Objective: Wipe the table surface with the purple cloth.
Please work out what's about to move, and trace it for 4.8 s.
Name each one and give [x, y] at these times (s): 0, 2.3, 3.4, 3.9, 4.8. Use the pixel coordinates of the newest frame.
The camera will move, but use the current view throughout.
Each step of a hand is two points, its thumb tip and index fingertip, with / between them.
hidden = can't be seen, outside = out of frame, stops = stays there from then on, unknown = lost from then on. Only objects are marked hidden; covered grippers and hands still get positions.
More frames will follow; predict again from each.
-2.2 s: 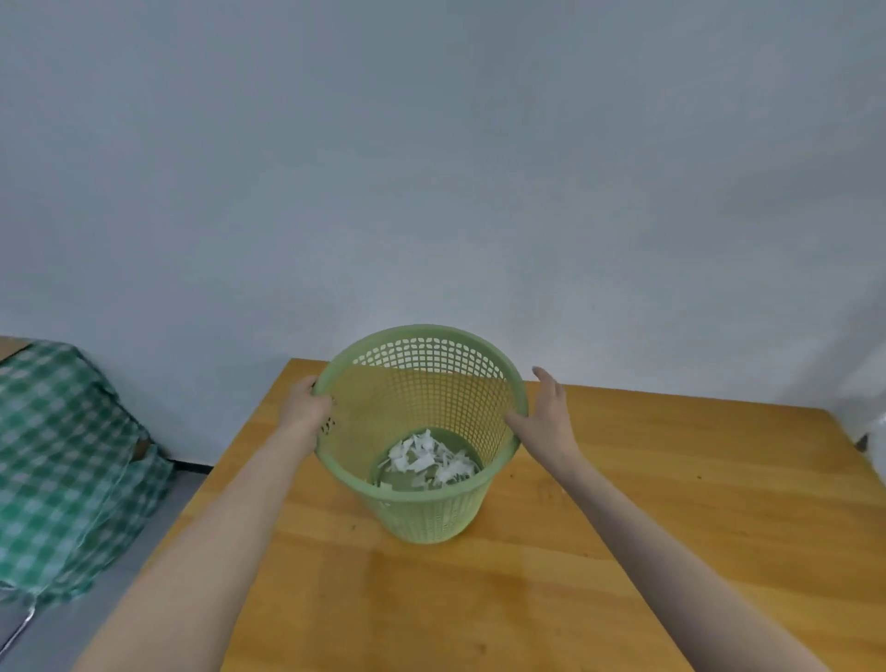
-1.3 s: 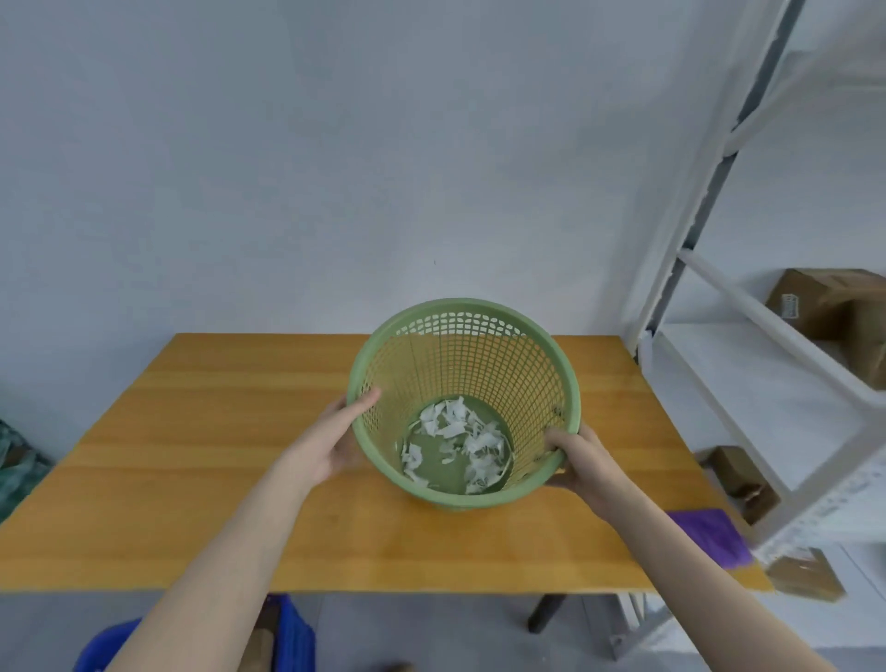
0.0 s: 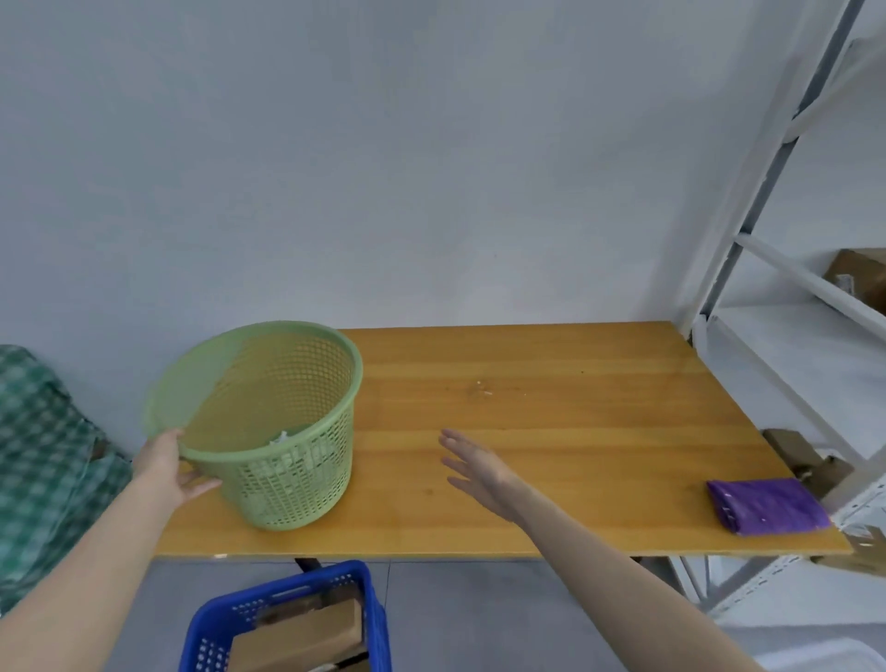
purple cloth: [767, 506] [665, 386] [535, 357] [577, 351] [481, 378]
left hand: [188, 429]/[181, 433] [507, 382]/[511, 381] [476, 361]/[484, 361] [455, 364]/[463, 361] [460, 380]/[478, 378]
right hand: [441, 439]/[442, 432] [665, 407]/[661, 380] [563, 377]/[534, 356] [570, 365]/[573, 343] [502, 383]/[477, 381]

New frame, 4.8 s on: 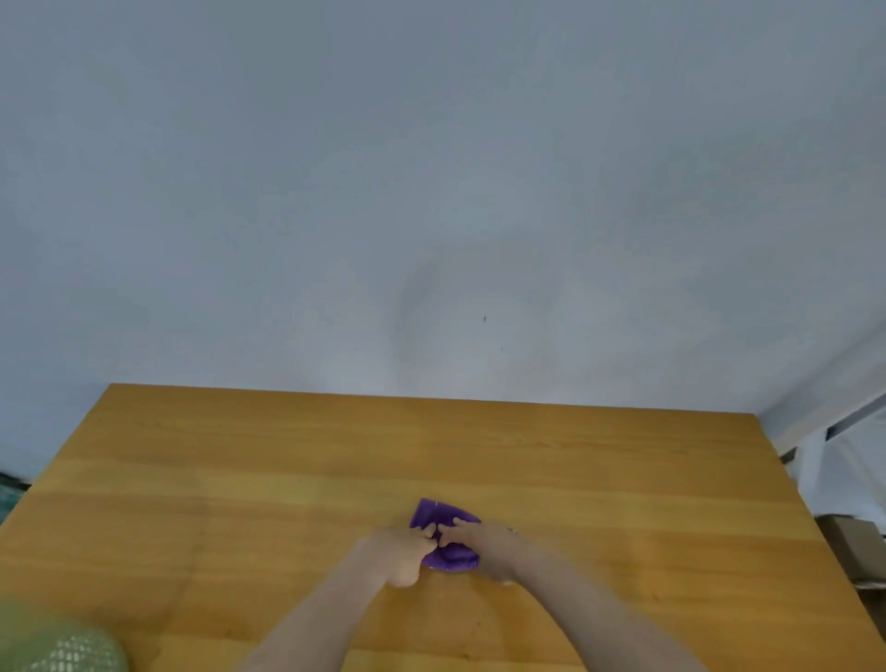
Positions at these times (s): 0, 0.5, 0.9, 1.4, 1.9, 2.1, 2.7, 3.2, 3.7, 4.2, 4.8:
purple cloth: [446, 535] [464, 632] [467, 646] [504, 531] [511, 542] [510, 576] [511, 651] [517, 648] [695, 645] [582, 631] [496, 611]
left hand: [405, 555]/[440, 532] [410, 652]/[418, 647] [431, 642]/[440, 634] [474, 545]/[494, 512] [484, 566]/[496, 519] [482, 606]/[489, 567] outside/[496, 649] [477, 651]/[485, 642] [480, 629]/[506, 610] [420, 645]/[448, 612] [420, 603]/[453, 549]
right hand: [480, 549]/[438, 534] [494, 643]/[441, 625] [492, 654]/[450, 639] [516, 529]/[504, 508] [536, 580]/[510, 526] [547, 612]/[506, 562] outside/[499, 647] [559, 670]/[539, 636] outside/[712, 613] [588, 671]/[576, 596] [542, 622]/[491, 595]

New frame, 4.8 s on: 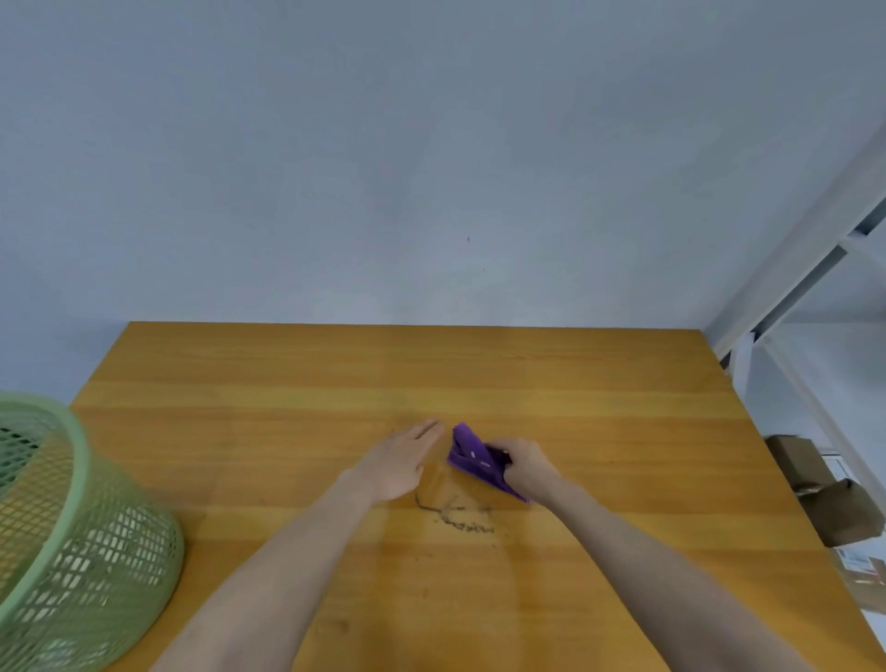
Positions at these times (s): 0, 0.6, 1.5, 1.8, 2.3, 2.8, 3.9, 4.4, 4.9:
purple cloth: [482, 463] [399, 385] [389, 404] [395, 439] [412, 497] [419, 519] [470, 470] [477, 522] [468, 559]
left hand: [420, 453]/[446, 416] [377, 392]/[381, 369] [364, 410]/[374, 394] [365, 442]/[381, 434] [386, 501]/[399, 487] [382, 498]/[402, 488] [435, 485]/[460, 467] [441, 533]/[461, 495] [430, 566]/[458, 544]
right hand: [517, 465]/[477, 454] [414, 389]/[391, 390] [391, 423]/[379, 392] [420, 445]/[388, 421] [441, 508]/[407, 477] [449, 509]/[418, 508] [505, 490]/[475, 457] [512, 533]/[481, 484] [501, 555]/[489, 531]

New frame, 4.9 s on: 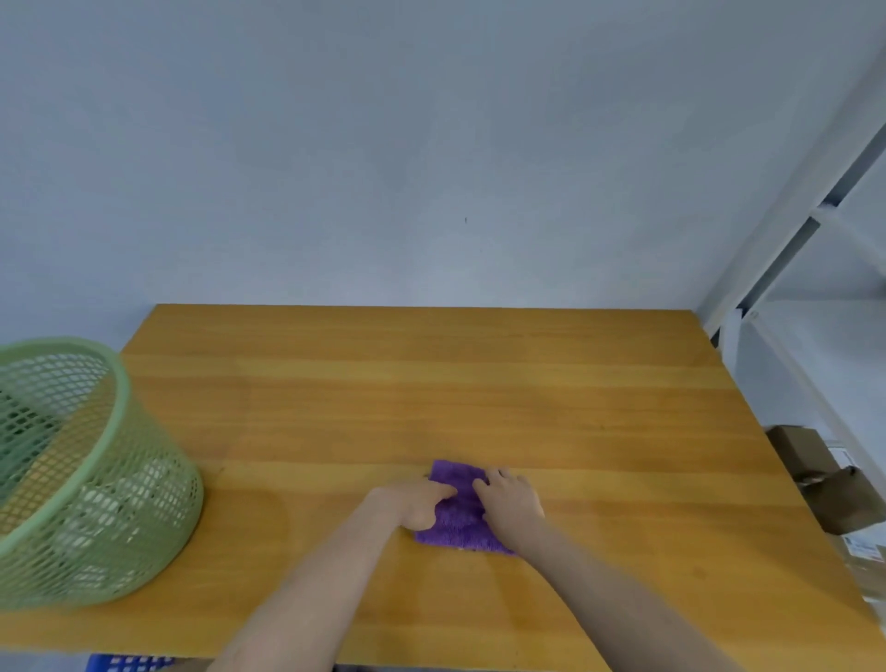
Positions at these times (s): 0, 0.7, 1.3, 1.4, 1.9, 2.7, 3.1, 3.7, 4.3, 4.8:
purple cloth: [462, 507] [561, 468] [508, 492] [493, 495] [525, 507] [634, 505] [567, 485] [456, 439] [335, 432] [264, 440]
left hand: [425, 506]/[453, 493] [422, 466]/[450, 442] [403, 484]/[431, 462] [409, 482]/[439, 456] [462, 480]/[500, 451] [431, 482]/[458, 457] [380, 488]/[407, 458] [344, 490]/[363, 448] [298, 473]/[311, 427] [257, 470]/[246, 441]
right hand: [494, 506]/[483, 485] [597, 475]/[583, 465] [534, 510]/[523, 465] [523, 510]/[508, 469] [563, 513]/[536, 512] [616, 518]/[646, 503] [557, 501]/[574, 465] [463, 456]/[454, 414] [336, 449]/[318, 415] [277, 458]/[247, 435]

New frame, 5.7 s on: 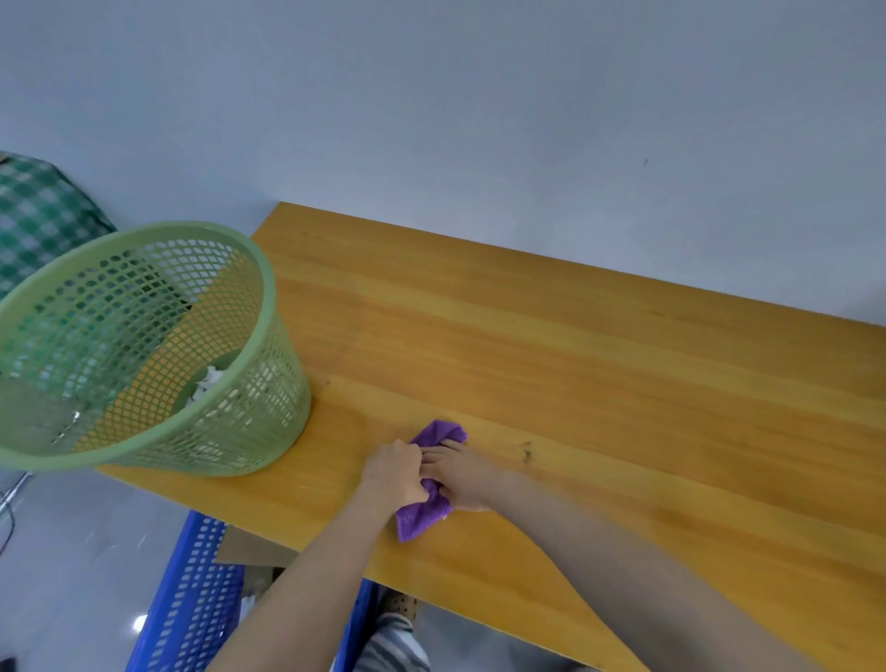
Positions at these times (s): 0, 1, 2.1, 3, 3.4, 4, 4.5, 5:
green mesh trash can: [155, 352] [155, 352] [155, 352] [155, 352] [155, 352] [155, 352] [170, 382] [193, 357]
purple cloth: [429, 481] [520, 416] [553, 470] [598, 494] [629, 504] [636, 505] [298, 418] [247, 383]
left hand: [418, 479]/[412, 471] [495, 405]/[496, 386] [516, 443]/[542, 435] [499, 458]/[527, 447] [495, 458]/[521, 430] [391, 411]/[385, 386] outside [52, 422]/[46, 387]
right hand: [438, 487]/[411, 472] [523, 428]/[500, 398] [597, 464]/[550, 448] [639, 529]/[615, 490] [663, 540]/[642, 502] [657, 532]/[643, 512] [305, 431]/[293, 418] [257, 389]/[237, 374]

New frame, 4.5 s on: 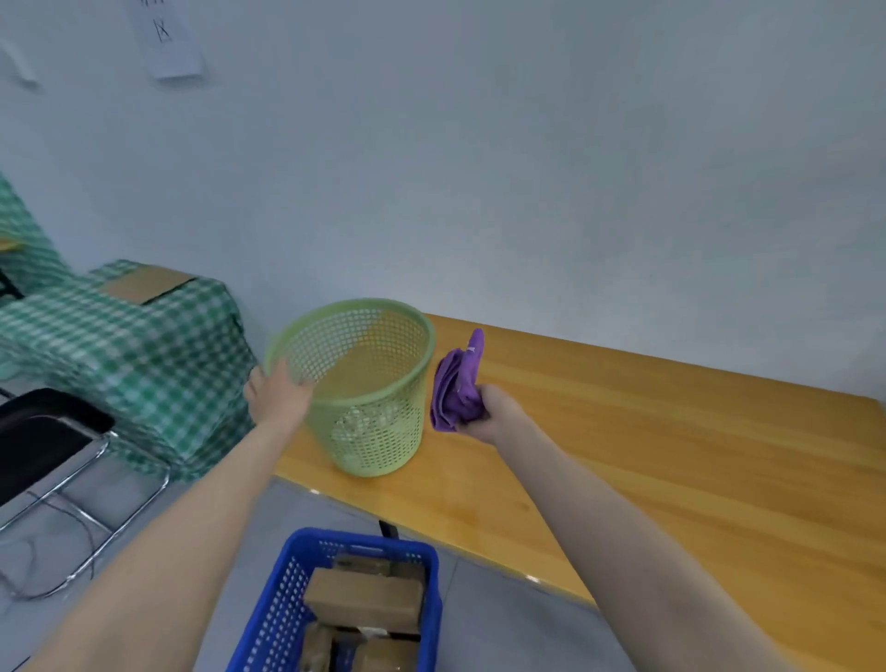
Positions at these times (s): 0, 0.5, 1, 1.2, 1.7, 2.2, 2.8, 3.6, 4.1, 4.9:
green mesh trash can: [356, 385] [364, 378] [452, 455] [488, 507] [562, 637] outside outside outside outside outside
purple cloth: [457, 387] [436, 361] [606, 431] [702, 507] [866, 654] outside [775, 583] [715, 534] [647, 538] [666, 564]
left hand: [305, 375]/[287, 361] [309, 390]/[299, 376] [358, 446]/[373, 423] [382, 496]/[407, 473] [449, 657]/[488, 624] outside [495, 668]/[503, 637] [500, 651]/[513, 623] [497, 643]/[512, 609] [497, 642]/[511, 613]
right hand: [459, 396]/[455, 386] [440, 365]/[432, 355] [604, 435]/[590, 424] [695, 501]/[677, 491] outside/[834, 605] outside [790, 554]/[762, 557] [725, 557]/[704, 520] [677, 555]/[632, 533] [708, 585]/[674, 552]

